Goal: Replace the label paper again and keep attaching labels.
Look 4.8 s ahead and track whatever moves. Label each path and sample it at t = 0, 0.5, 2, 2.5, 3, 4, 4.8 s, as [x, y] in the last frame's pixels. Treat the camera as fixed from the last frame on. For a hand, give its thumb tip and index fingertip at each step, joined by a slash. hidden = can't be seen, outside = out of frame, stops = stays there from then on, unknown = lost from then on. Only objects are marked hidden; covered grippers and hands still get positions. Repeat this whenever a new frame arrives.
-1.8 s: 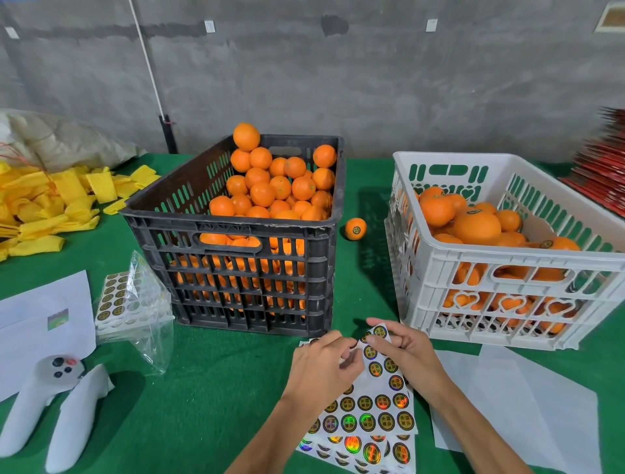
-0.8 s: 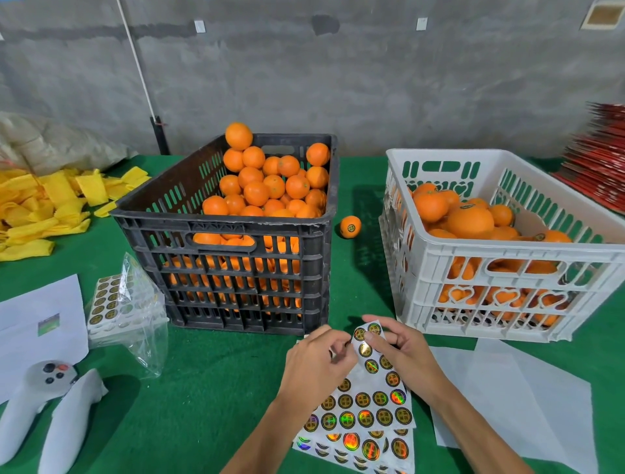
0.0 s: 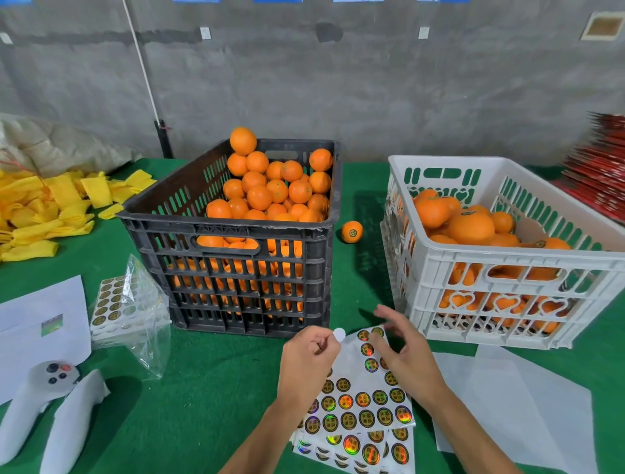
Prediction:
round holographic sticker: [339, 334] [363, 280] [355, 322] [306, 177] [298, 172] hidden [324, 161]
left hand: [334, 341]/[336, 344] [357, 282]/[359, 286] [330, 325]/[339, 321] [288, 193]/[281, 192] [285, 236]/[279, 225] [331, 151]/[333, 151] [329, 154]/[333, 153]
right hand: [370, 334]/[372, 308] [375, 273]/[368, 272] [376, 336]/[356, 319] [323, 190]/[304, 179] [308, 195]/[291, 181] [339, 155]/[318, 160] [339, 159]/[324, 160]

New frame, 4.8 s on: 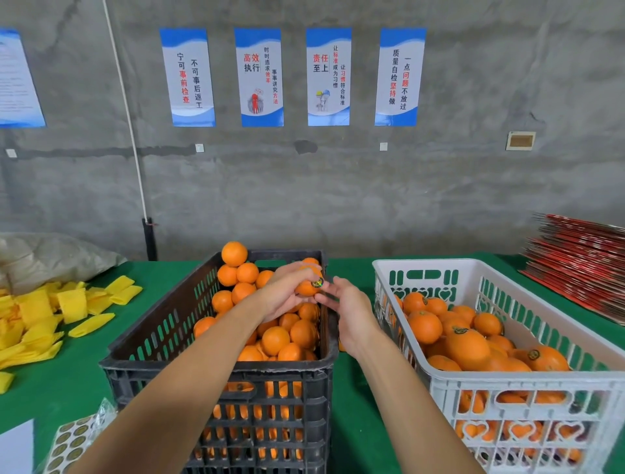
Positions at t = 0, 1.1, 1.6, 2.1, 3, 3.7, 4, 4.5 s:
orange: [308, 284] [334, 276] hidden hidden hidden hidden hidden hidden
left hand: [322, 277]/[325, 273] [332, 255]/[352, 281] [326, 272]/[319, 281] [259, 311]/[244, 289] [260, 308]/[231, 305] [256, 279]/[240, 255] [301, 277]/[293, 269] [288, 284]/[285, 285]
right hand: [332, 280]/[318, 282] [330, 283]/[349, 250] [370, 265]/[379, 242] [270, 304]/[276, 296] [274, 306]/[281, 311] [273, 306]/[281, 312] [269, 306]/[280, 308] [282, 285]/[290, 291]

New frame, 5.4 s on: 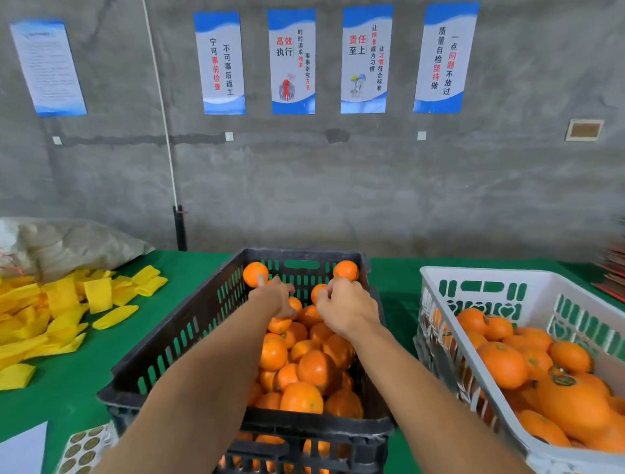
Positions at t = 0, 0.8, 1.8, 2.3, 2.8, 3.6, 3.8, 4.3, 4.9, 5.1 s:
left hand: [294, 312]/[290, 290] [293, 370]/[277, 338] outside outside outside outside outside outside outside outside
right hand: [321, 285]/[324, 299] [312, 297]/[312, 307] outside outside outside outside outside outside outside outside

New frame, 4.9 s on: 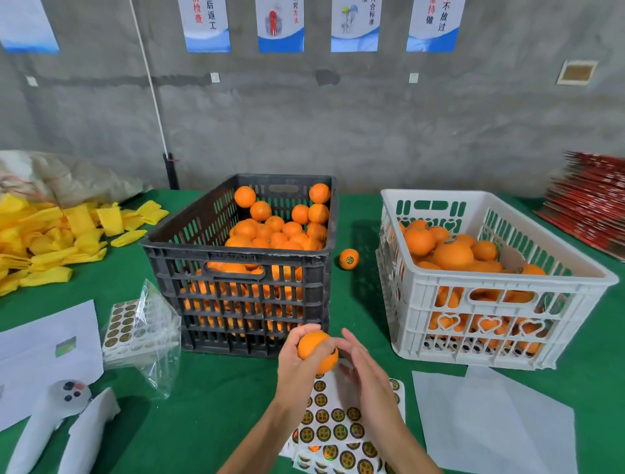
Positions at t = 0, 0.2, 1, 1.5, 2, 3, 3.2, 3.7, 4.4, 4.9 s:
sheet of round holographic stickers: [337, 406] [337, 406] [337, 406] [337, 406] [337, 406] [345, 401] [346, 400] [354, 370] stops
orange: [317, 351] [339, 326] hidden hidden hidden hidden hidden hidden hidden hidden
orange: hidden hidden hidden hidden [322, 191] [339, 348] [340, 348] [350, 338] hidden hidden
left hand: [336, 341]/[324, 329] [354, 314]/[347, 305] [367, 162]/[373, 168] [299, 258]/[290, 240] [324, 198]/[323, 171] [342, 345]/[333, 329] [343, 345]/[333, 329] [355, 331]/[347, 317] [404, 185]/[406, 177] [231, 265]/[210, 260]
right hand: [348, 346]/[330, 336] [357, 328]/[357, 300] [372, 190]/[370, 178] [300, 206]/[293, 197] [318, 182]/[321, 166] [353, 397]/[352, 374] [354, 389]/[351, 377] [373, 329]/[368, 323] [411, 205]/[416, 188] [281, 220]/[285, 237]

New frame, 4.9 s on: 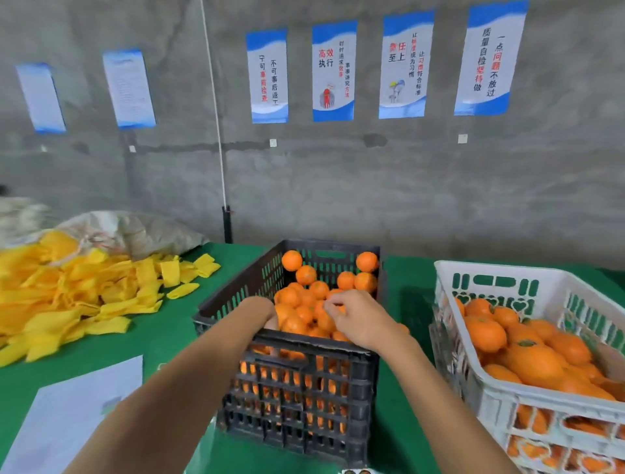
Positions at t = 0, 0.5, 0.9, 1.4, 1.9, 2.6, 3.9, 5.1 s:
orange: hidden hidden [434, 332] [389, 455] [388, 455] [386, 455] [607, 364] [607, 364]
left hand: [274, 341]/[254, 331] [320, 320]/[309, 299] [436, 374]/[432, 318] [415, 468]/[393, 433] [397, 460]/[388, 433] [396, 458]/[387, 435] [405, 270]/[405, 260] [281, 348]/[274, 326]
right hand: [329, 300]/[333, 319] [339, 295]/[336, 289] [442, 353]/[452, 318] outside outside outside [423, 300]/[435, 275] [333, 290]/[328, 295]

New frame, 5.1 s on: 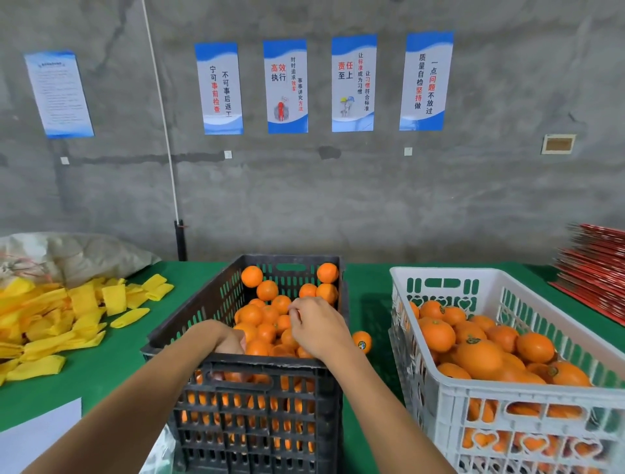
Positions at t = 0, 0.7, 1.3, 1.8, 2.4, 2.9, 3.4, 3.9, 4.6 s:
orange: hidden [381, 407] outside outside [373, 420] hidden hidden hidden hidden
left hand: [243, 371]/[235, 348] [395, 431]/[377, 378] outside/[348, 463] outside/[349, 467] [378, 406]/[380, 404] [447, 305]/[455, 335] [350, 277]/[357, 278] [292, 339]/[279, 324] [381, 357]/[370, 307]
right hand: [294, 306]/[289, 311] [375, 422]/[390, 375] outside outside [396, 420]/[385, 407] [458, 347]/[452, 321] [361, 299]/[360, 288] [296, 310]/[291, 323] [374, 336]/[396, 303]

